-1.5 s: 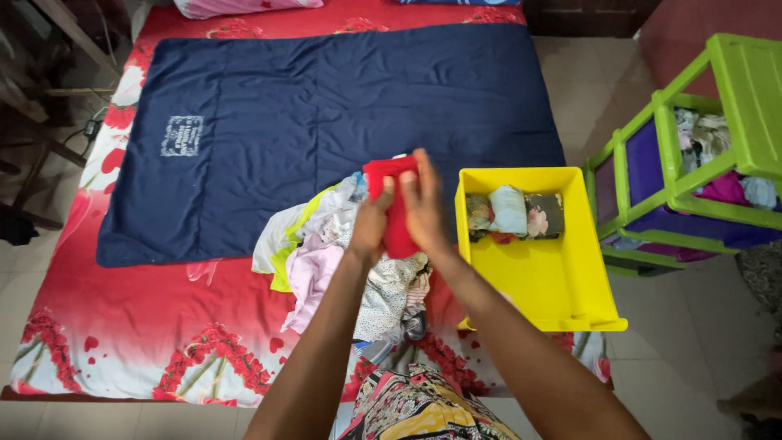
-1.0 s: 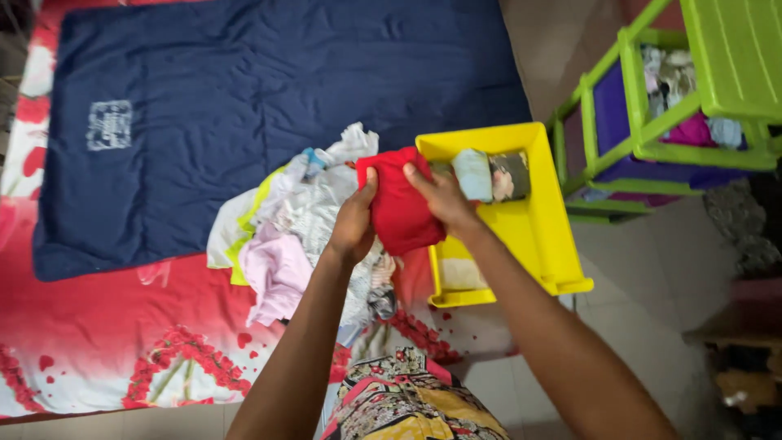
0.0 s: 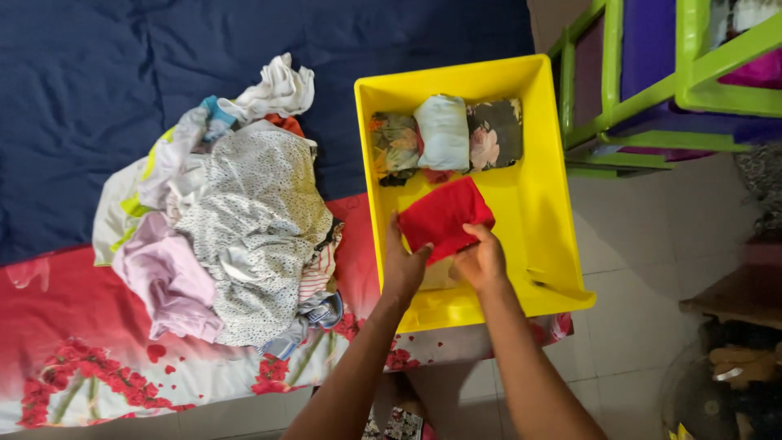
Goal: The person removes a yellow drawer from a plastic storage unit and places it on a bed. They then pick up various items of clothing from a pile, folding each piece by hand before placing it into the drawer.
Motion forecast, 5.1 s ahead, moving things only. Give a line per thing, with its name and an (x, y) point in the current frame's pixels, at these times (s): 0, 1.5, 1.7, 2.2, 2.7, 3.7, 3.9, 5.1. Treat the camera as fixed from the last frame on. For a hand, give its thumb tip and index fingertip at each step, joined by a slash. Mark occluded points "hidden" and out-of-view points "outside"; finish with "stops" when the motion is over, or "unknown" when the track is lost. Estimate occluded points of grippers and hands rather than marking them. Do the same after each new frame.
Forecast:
folded red garment: (445, 219) (416, 217) (439, 230) stops
white garment with black speckles: (257, 229) (257, 229) (257, 229) (281, 239) (266, 238) (231, 245) (255, 201) (160, 305)
left hand: (432, 246)/(397, 211) (428, 232)/(410, 212) (414, 227)/(409, 211) (283, 254)/(274, 243) (295, 212)/(299, 210) (202, 199)/(210, 201) (193, 157)/(228, 154) (113, 83)/(189, 92)
right hand: (468, 225)/(464, 220) (428, 221)/(433, 214) (420, 210)/(413, 204) (321, 251)/(327, 247) (315, 222)/(304, 213) (294, 89)/(314, 125) (341, 56)/(306, 54) (250, 218)/(232, 187)

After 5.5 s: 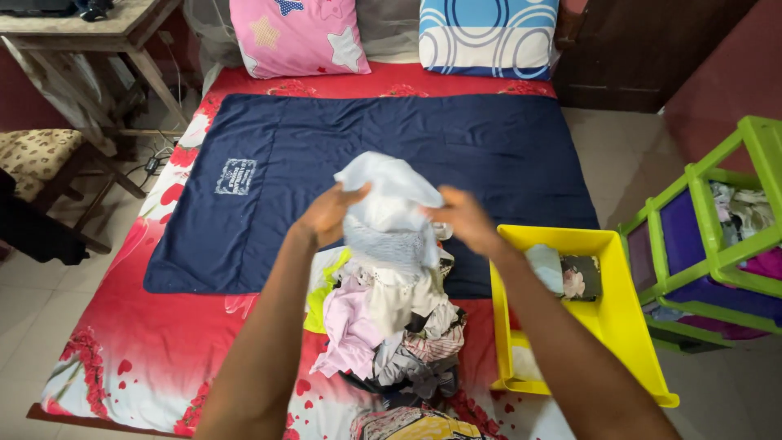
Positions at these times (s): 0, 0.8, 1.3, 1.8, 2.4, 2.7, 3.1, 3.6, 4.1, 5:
white garment with black speckles: (391, 232) (404, 254) (416, 222) (393, 229) (410, 208) (406, 217) (388, 241) (406, 256) (423, 249) (406, 246)
left hand: (365, 185)/(360, 184) (399, 180)/(414, 193) (352, 153)/(368, 168) (361, 153)/(365, 155) (385, 158)/(369, 149) (404, 154)/(389, 140) (341, 184)/(326, 181) (395, 225)/(395, 206) (369, 209)/(366, 206) (369, 200)/(355, 196)
right hand: (420, 213)/(423, 210) (421, 224)/(419, 215) (456, 192)/(466, 185) (417, 253)/(413, 249) (437, 195)/(447, 181) (427, 214)/(431, 200) (474, 219)/(463, 208) (432, 193)/(426, 189) (500, 188)/(480, 174) (451, 196)/(463, 189)

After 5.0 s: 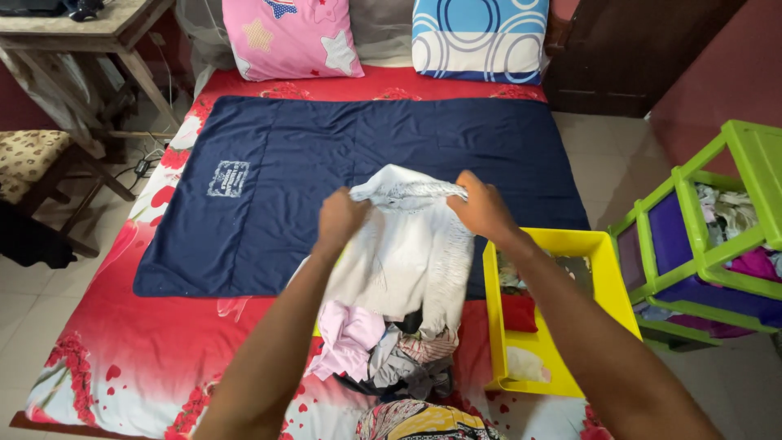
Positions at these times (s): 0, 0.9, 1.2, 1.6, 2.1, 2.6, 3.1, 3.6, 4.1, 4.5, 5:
white garment with black speckles: (403, 247) (423, 250) (428, 251) (434, 256) (407, 253) (411, 245) (425, 206) (411, 227) (422, 227) (416, 227) (412, 255)
left hand: (366, 201)/(352, 196) (400, 207)/(392, 195) (391, 188)/(388, 188) (421, 193)/(425, 184) (416, 199)/(413, 199) (406, 170)/(395, 172) (423, 200)/(374, 224) (398, 216)/(402, 218) (396, 215)/(413, 210) (389, 219)/(384, 219) (413, 254)/(392, 226)
right hand: (449, 198)/(460, 190) (444, 205)/(434, 189) (456, 210)/(449, 201) (457, 211)/(442, 206) (447, 212)/(451, 199) (411, 224)/(408, 211) (432, 193)/(431, 199) (422, 225)/(438, 231) (417, 225)/(420, 217) (444, 218)/(436, 212) (455, 234)/(468, 214)

